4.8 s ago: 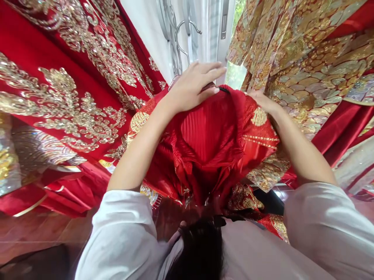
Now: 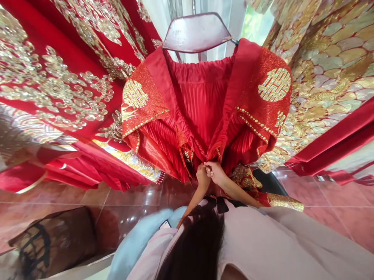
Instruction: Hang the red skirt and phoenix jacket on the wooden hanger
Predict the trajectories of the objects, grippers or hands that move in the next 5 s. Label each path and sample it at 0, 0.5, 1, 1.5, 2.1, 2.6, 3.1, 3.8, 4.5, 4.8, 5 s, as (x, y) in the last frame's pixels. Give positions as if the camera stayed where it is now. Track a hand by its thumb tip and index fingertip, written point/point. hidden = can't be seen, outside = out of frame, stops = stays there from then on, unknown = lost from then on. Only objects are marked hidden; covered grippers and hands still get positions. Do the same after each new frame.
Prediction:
red pleated skirt with gold embroidery: (203, 124) (196, 123) (201, 122) (203, 121) (202, 123) (204, 121) (201, 121) (202, 122) (200, 121) stops
left hand: (205, 168)/(208, 168) (206, 152)/(206, 152) (213, 148)/(208, 144) (212, 159)/(214, 160) (200, 149)/(207, 154) (204, 156)/(207, 165) (191, 152)/(196, 155) (194, 146)/(190, 145) (181, 145)/(179, 143) (196, 152)/(199, 143) (193, 154)/(193, 147)
right hand: (203, 160)/(206, 166) (207, 151)/(208, 158) (204, 136)/(200, 143) (200, 140)/(203, 141) (208, 158)/(209, 163) (201, 149)/(199, 154) (198, 153)/(197, 155) (195, 156)/(195, 160) (195, 157)/(198, 164) (193, 157)/(198, 164) (197, 157)/(200, 164)

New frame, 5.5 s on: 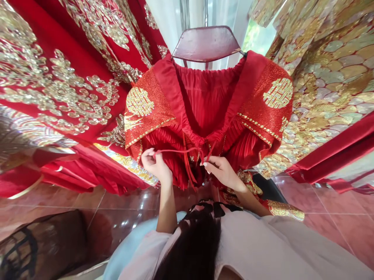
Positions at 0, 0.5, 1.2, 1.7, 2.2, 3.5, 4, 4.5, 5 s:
red pleated skirt with gold embroidery: (206, 124) (208, 123) (206, 124) (206, 125) (207, 126) (207, 132) (206, 131) (206, 134) (207, 130)
left hand: (161, 152)/(155, 150) (201, 153)/(202, 150) (206, 152)/(204, 158) (175, 157)/(173, 159) (214, 150)/(218, 157) (197, 117)/(197, 120) (163, 66)/(148, 71) (174, 75)/(172, 78) (208, 89)/(206, 92)
right hand: (203, 164)/(204, 170) (201, 164)/(206, 171) (206, 165)/(211, 172) (214, 158)/(217, 166) (211, 156)/(209, 162) (223, 113)/(219, 117) (266, 66)/(272, 66) (226, 104)/(220, 102) (214, 94)/(204, 86)

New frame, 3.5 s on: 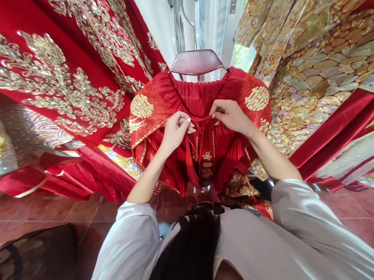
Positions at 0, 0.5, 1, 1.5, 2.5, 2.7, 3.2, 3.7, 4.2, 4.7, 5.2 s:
red pleated skirt with gold embroidery: (200, 134) (200, 133) (199, 136) (201, 132) (200, 131) (201, 135) (205, 129) (202, 133) (205, 129) (202, 126) (204, 119)
left hand: (191, 121)/(191, 123) (162, 80)/(150, 84) (171, 87)/(169, 89) (199, 97)/(197, 99) (184, 96)/(177, 102) (174, 93)/(170, 84) (163, 80)/(163, 78) (165, 66)/(151, 86) (168, 75)/(150, 90) (162, 76)/(146, 91) (156, 106)/(152, 105)
right hand: (213, 117)/(210, 120) (244, 78)/(248, 78) (213, 108)/(209, 107) (204, 101)/(196, 95) (216, 90)/(218, 96) (235, 85)/(232, 85) (253, 73)/(262, 87) (239, 66)/(236, 73) (245, 70)/(236, 74) (251, 75)/(250, 86) (271, 129)/(264, 138)

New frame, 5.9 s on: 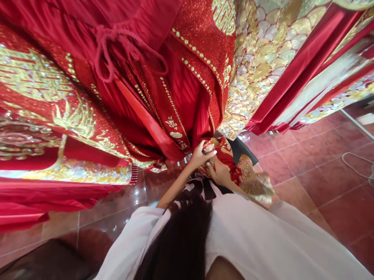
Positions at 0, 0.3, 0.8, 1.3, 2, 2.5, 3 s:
red jacket with gold phoenix embroidery: (237, 167) (228, 172) hidden (94, 205) (82, 155) (63, 157) (61, 135)
left hand: (215, 151)/(211, 145) (204, 148)/(202, 152) (133, 176)/(144, 177) (120, 166)/(116, 164) unknown
right hand: (209, 164)/(209, 155) (216, 142)/(211, 137) (174, 168)/(161, 164) (24, 98)/(32, 110) outside/(26, 51) (102, 75)/(109, 80) outside

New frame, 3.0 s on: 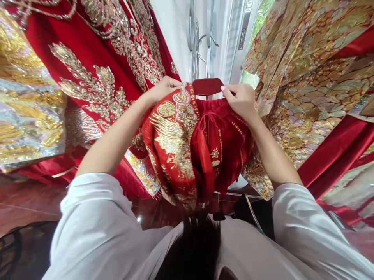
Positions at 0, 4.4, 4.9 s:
red jacket with gold phoenix embroidery: (172, 144) (198, 118) (200, 124)
left hand: (190, 91)/(187, 98) (259, 93)/(275, 84) unknown
right hand: (222, 89)/(225, 99) (308, 92)/(320, 99) (287, 136)/(290, 123)

